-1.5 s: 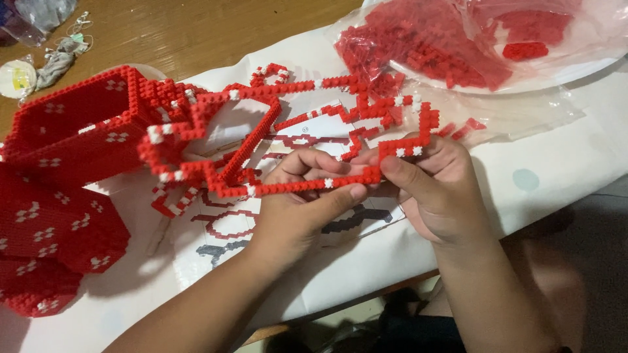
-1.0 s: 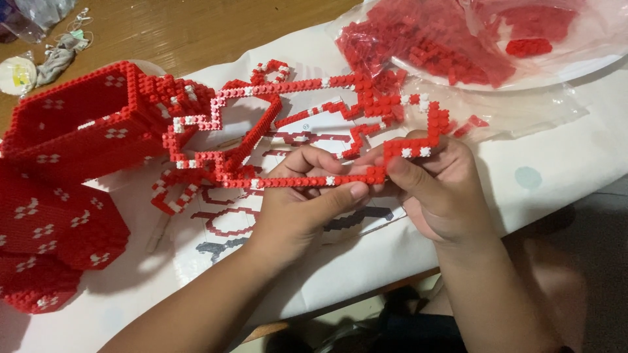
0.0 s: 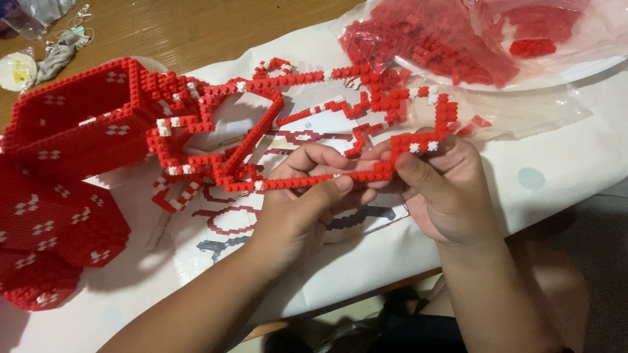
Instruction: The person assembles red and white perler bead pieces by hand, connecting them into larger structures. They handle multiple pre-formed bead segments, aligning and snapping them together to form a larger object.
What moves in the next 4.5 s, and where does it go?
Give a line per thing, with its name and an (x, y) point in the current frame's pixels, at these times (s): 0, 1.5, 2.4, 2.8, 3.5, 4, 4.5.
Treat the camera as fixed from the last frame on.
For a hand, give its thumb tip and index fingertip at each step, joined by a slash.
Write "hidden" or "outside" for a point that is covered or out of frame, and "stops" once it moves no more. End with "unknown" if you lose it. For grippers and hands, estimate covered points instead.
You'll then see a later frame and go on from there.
thin red and white bead frame: (300, 129) (295, 133) (285, 132) (288, 132) (282, 131) (281, 132) (284, 126)
left hand: (349, 180)/(344, 169) (333, 173)/(328, 167) (341, 177)/(332, 173) (342, 178)/(332, 173) (343, 175)/(336, 177) (341, 171)/(336, 175) (339, 171)/(329, 170)
right hand: (397, 159)/(376, 154) (459, 145)/(405, 131) (424, 163)/(392, 139) (414, 162)/(399, 141) (397, 152)/(380, 142) (390, 146)/(380, 129) (393, 156)/(370, 144)

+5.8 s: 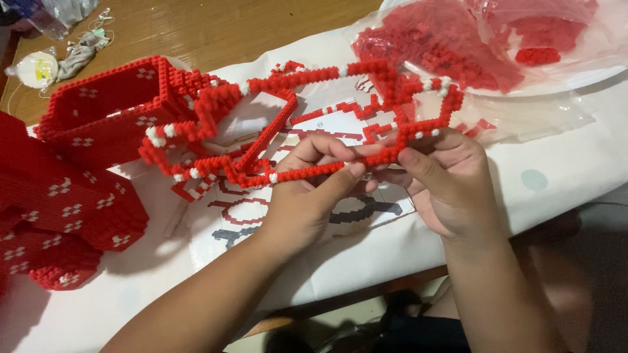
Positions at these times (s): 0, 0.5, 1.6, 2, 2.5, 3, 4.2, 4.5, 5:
thin red and white bead frame: (304, 125) (331, 104) (377, 81) (387, 85) (378, 86) (435, 43) (422, 50) (419, 53) (323, 177)
thick red and white bead frame: (245, 129) (245, 129) (245, 129) (252, 137) (243, 160) (288, 200) (318, 216) (316, 210) (302, 200)
left hand: (358, 168)/(348, 165) (340, 149)/(346, 136) (276, 186)/(267, 157) (239, 184)/(233, 176) (244, 218)/(238, 205) (251, 262)/(254, 256) (278, 273)/(275, 263) (282, 262)/(280, 248) (213, 248)/(178, 191)
right hand: (402, 154)/(390, 139) (433, 127)/(424, 117) (476, 119)/(460, 107) (481, 122)/(465, 108) (476, 118)/(458, 105) (518, 109)/(498, 94) (531, 103)/(512, 97) (527, 105)/(510, 98) (395, 173)/(416, 112)

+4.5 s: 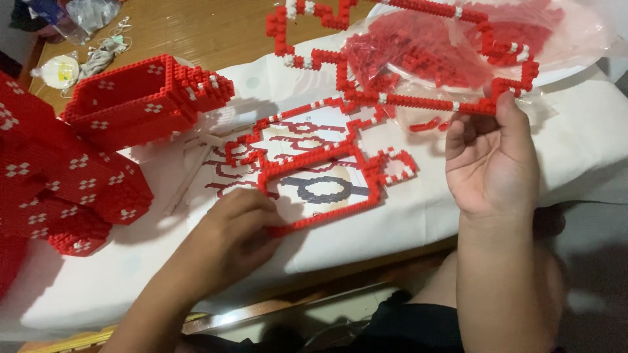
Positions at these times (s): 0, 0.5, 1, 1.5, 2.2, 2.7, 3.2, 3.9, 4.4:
thin red and white bead frame: (410, 53) (323, 164) (315, 173) (303, 172) (304, 164) (306, 165) (306, 167) stops
left hand: (283, 238)/(281, 224) (222, 221)/(194, 170) (242, 218)/(240, 183) (221, 207)/(226, 182) (233, 205)/(229, 173) (233, 207)/(229, 173) (237, 208)/(231, 173) (235, 212)/(230, 173) (239, 213)/(232, 175)
right hand: (505, 98)/(492, 93) (387, 160)/(408, 106) (390, 168)/(398, 121) (413, 145)/(409, 131) (396, 158)/(389, 138) (401, 153)/(394, 137) (404, 156)/(394, 144) (404, 163)/(419, 172) (387, 169)/(386, 184)

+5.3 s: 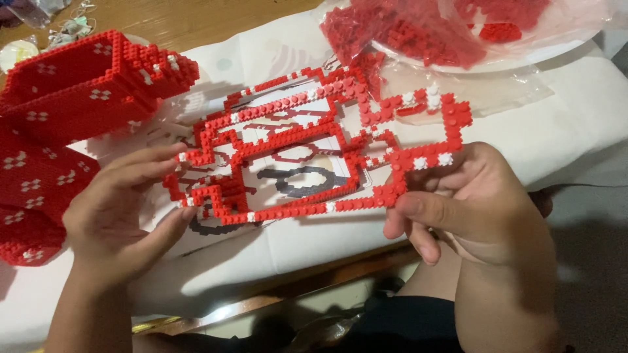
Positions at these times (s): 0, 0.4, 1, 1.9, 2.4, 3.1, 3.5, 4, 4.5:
thin red and white bead frame: (309, 155) (329, 82) (314, 98) (325, 106) (380, 117) (366, 241) (361, 237) (357, 204) (361, 208)
left hand: (193, 209)/(166, 167) (175, 117)/(152, 41) (367, 160)/(367, 147) (376, 167)/(349, 152) (395, 206)/(395, 155) (296, 107)/(381, 173) (374, 175)/(368, 192) (370, 164)/(353, 180) (372, 157)/(360, 181)
right hand: (401, 206)/(390, 193) (443, 137)/(431, 148) (407, 151)/(400, 153) (404, 155)/(396, 150) (487, 149)/(458, 145) (407, 187)/(408, 211) (397, 178)/(396, 202) (388, 170)/(385, 166) (379, 163)/(392, 176)

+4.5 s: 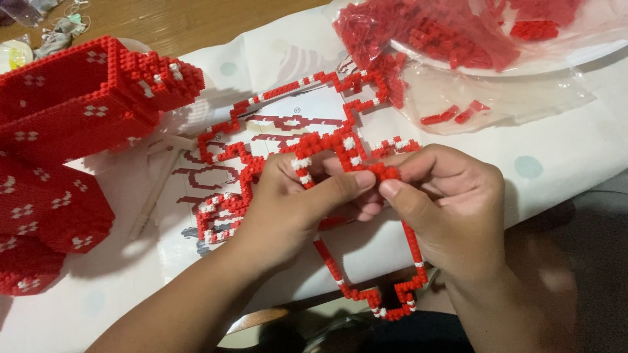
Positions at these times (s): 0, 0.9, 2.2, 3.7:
thin red and white bead frame: (361, 231) (361, 240) (364, 234) (355, 217)
left hand: (373, 177)/(360, 204) (352, 154)/(355, 168) (357, 163)/(368, 169) (346, 156)/(336, 150)
right hand: (381, 181)/(395, 194) (378, 167)/(377, 169) (376, 176)/(386, 185) (410, 149)/(423, 130)

